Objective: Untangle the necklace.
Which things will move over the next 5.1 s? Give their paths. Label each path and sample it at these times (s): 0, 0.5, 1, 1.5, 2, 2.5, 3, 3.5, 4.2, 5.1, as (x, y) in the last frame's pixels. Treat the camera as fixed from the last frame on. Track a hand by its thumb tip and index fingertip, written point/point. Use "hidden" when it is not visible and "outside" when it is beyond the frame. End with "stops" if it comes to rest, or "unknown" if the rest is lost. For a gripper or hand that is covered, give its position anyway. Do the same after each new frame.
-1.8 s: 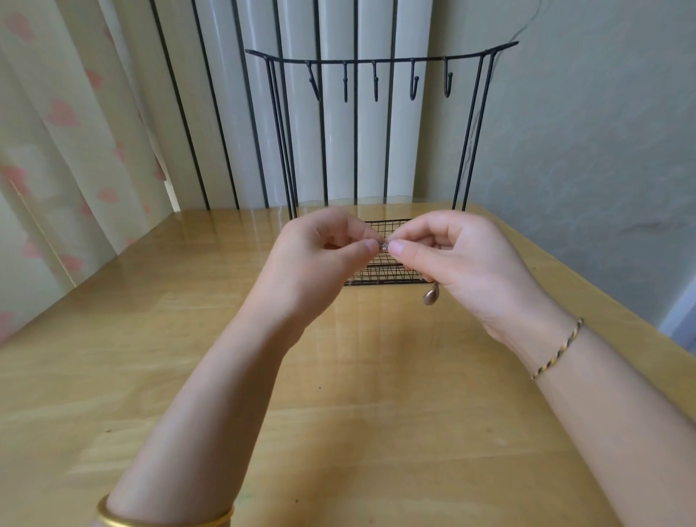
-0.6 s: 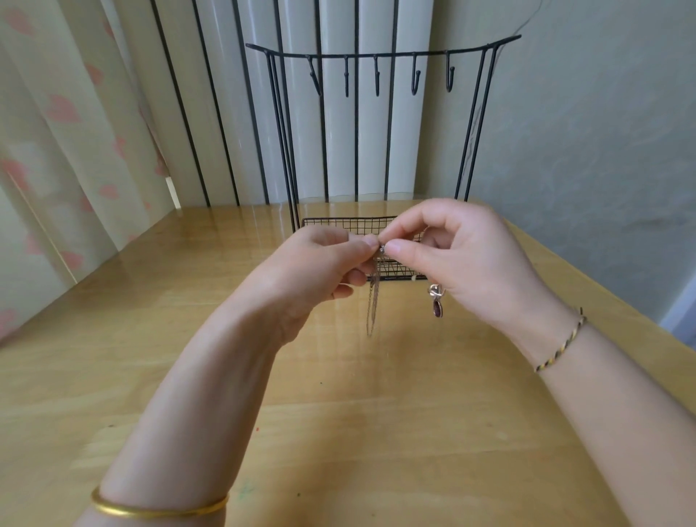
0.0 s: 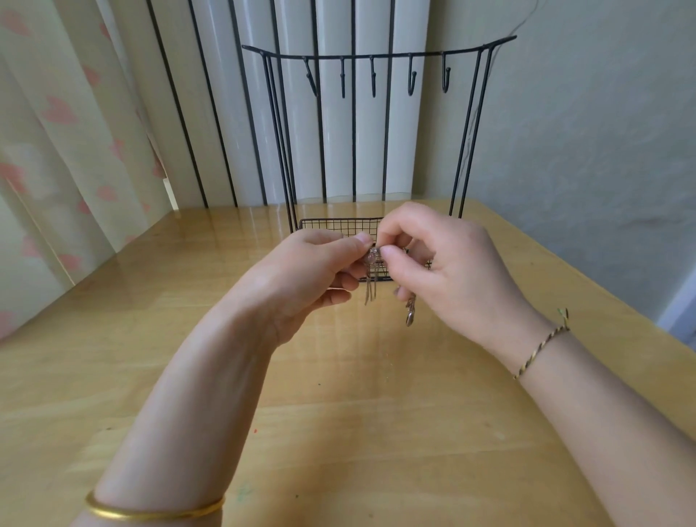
tangled chain necklace with pendants: (375, 264) (386, 266) (414, 289) (387, 270) (391, 257) (375, 265) (376, 261) (372, 256) (390, 256) (384, 262)
left hand: (371, 240)/(369, 264) (362, 230)/(365, 254) (342, 207)/(355, 230) (389, 260)/(388, 263) (375, 244)/(374, 244) (359, 235)/(367, 227) (361, 236)/(363, 217) (356, 230)/(359, 204) (345, 220)/(346, 190) (352, 221)/(360, 225)
right hand: (385, 245)/(384, 251) (392, 240)/(393, 239) (407, 247)/(404, 249) (393, 238)/(395, 245) (401, 244)/(393, 238) (379, 256)/(381, 255) (383, 252)/(383, 248) (373, 244)/(376, 253) (398, 242)/(393, 247) (387, 243)/(376, 255)

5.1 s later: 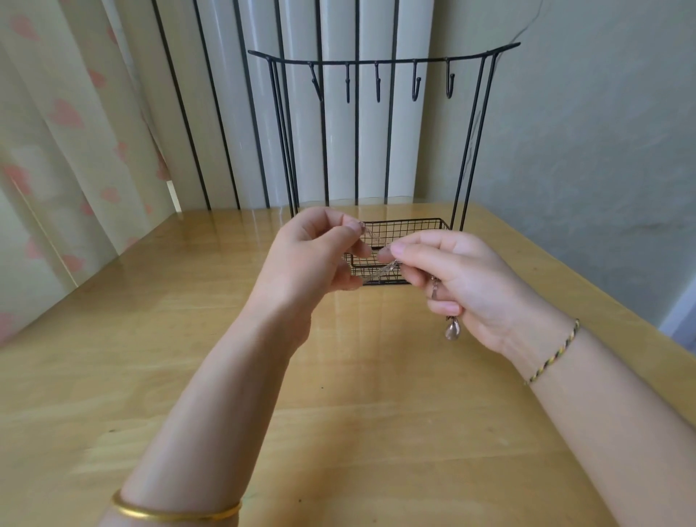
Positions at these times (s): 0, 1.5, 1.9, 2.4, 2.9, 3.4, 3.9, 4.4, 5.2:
tangled chain necklace with pendants: (388, 266) (387, 262) (383, 265) (403, 256) (371, 289) (409, 326) (393, 387) (393, 401) (399, 400)
left hand: (357, 225)/(364, 229) (344, 224)/(344, 230) (319, 213)/(325, 220) (347, 234)/(347, 257) (377, 258)/(373, 262) (408, 316)/(411, 320) (399, 361)/(399, 368) (398, 366)/(394, 369) (382, 353)/(388, 354)
right hand: (391, 248)/(380, 259) (390, 271)/(396, 270) (403, 277)/(401, 272) (456, 251)/(425, 211) (426, 241)/(414, 158) (447, 267)/(448, 180) (430, 345)/(408, 307) (394, 362)/(397, 368) (407, 358)/(408, 369)

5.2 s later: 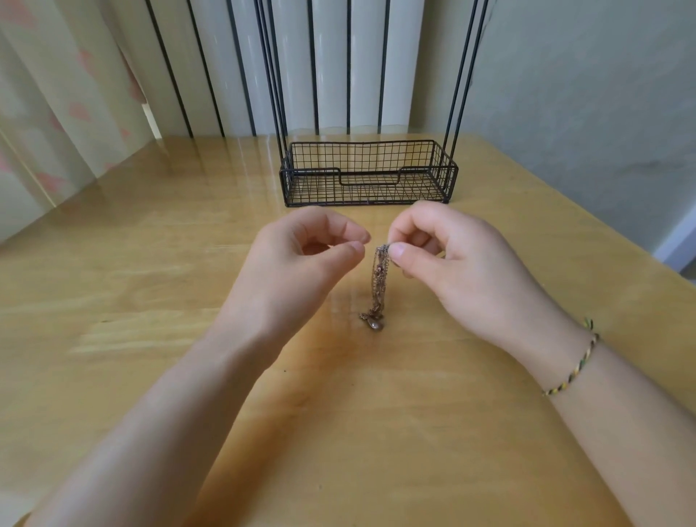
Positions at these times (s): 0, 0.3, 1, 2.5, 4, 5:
tangled chain necklace with pendants: (378, 285) (376, 288) (371, 303) (359, 288) (400, 261) (404, 275)
left hand: (363, 242)/(369, 240) (377, 251)/(376, 253) (368, 266)/(361, 266) (343, 251)/(332, 253) (316, 218)/(321, 221) (389, 271)/(393, 268)
right hand: (388, 248)/(388, 255) (383, 247)/(384, 255) (374, 261)/(373, 267) (353, 259)/(360, 256) (415, 218)/(426, 222) (404, 224)/(409, 227)

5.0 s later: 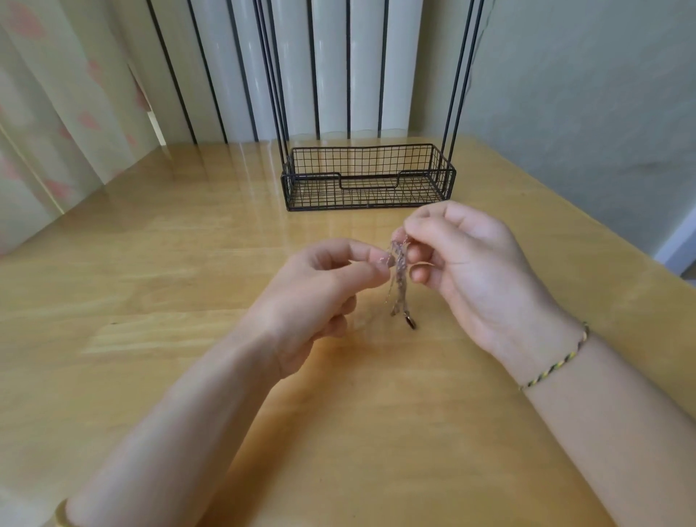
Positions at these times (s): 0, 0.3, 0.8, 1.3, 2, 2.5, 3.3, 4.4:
tangled chain necklace with pendants: (400, 276) (387, 277) (370, 274) (373, 281) (376, 276) (375, 277) (356, 268) (375, 252)
left hand: (386, 272)/(390, 270) (369, 245)/(369, 257) (361, 229)/(362, 245) (365, 243)/(368, 259) (363, 243)/(369, 261) (351, 249)/(354, 268) (328, 229)/(329, 249) (360, 259)/(361, 275)
right hand: (400, 227)/(404, 230) (390, 239)/(404, 222) (388, 252)/(377, 241) (385, 237)/(379, 232) (386, 225)/(379, 230) (428, 194)/(421, 173) (397, 267)/(380, 240) (407, 198)/(392, 217)

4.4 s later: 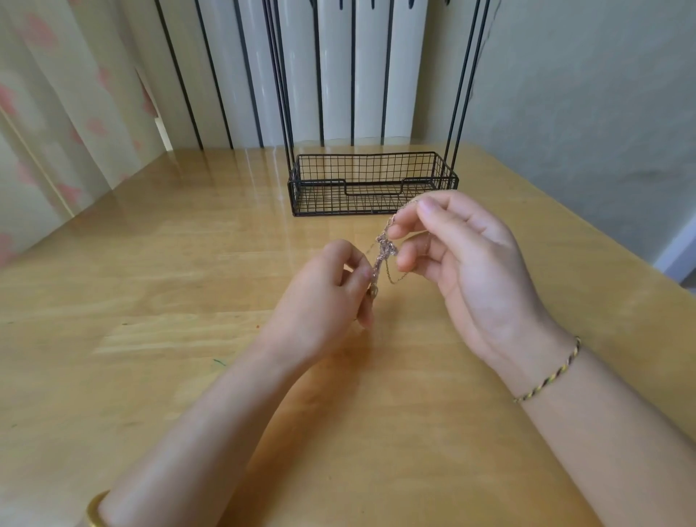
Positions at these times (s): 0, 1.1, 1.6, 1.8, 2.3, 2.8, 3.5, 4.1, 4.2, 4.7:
tangled chain necklace with pendants: (382, 256) (412, 276) (371, 274) (373, 261) (381, 263) (383, 278) (397, 277) (370, 266) (350, 269) (360, 270)
left hand: (367, 263)/(368, 279) (350, 295)/(391, 314) (327, 212)/(349, 257) (332, 210)/(377, 279) (352, 243)/(381, 256) (382, 263)/(392, 259) (393, 269)/(409, 269) (345, 222)/(353, 233) (343, 217)/(351, 229) (340, 215)/(351, 227)
right hand: (414, 205)/(400, 223) (450, 199)/(437, 212) (432, 233)/(428, 246) (396, 257)/(399, 268) (407, 215)/(404, 221) (419, 202)/(411, 206) (440, 195)/(438, 198) (414, 255)/(418, 265) (404, 267)/(404, 262) (394, 224)/(386, 232)

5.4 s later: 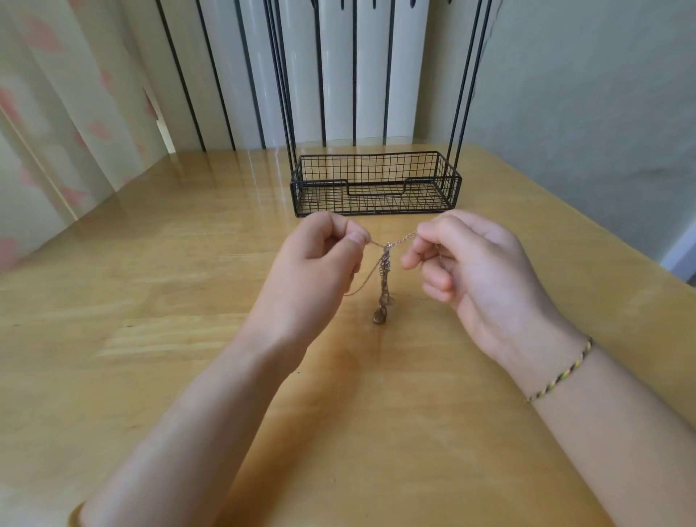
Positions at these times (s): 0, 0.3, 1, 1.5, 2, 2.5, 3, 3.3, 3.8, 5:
tangled chain necklace with pendants: (385, 272) (379, 278) (379, 278) (378, 286) (387, 285) (392, 295) (396, 295) (402, 293) (397, 299) (395, 299)
left hand: (360, 232)/(368, 241) (373, 245)/(382, 241) (383, 249)/(381, 252) (387, 256)/(382, 263) (397, 257)/(391, 267) (396, 264)/(392, 265) (403, 263)/(403, 264) (385, 256)/(397, 248) (399, 260)/(400, 264) (401, 261)/(406, 261)
right hand: (417, 232)/(422, 246) (410, 237)/(408, 253) (394, 251)/(392, 249) (386, 251)/(388, 258) (390, 255)/(397, 264) (397, 257)/(403, 268) (400, 262)/(408, 268) (407, 258)/(409, 263) (402, 261)/(402, 269) (404, 261)/(407, 265)

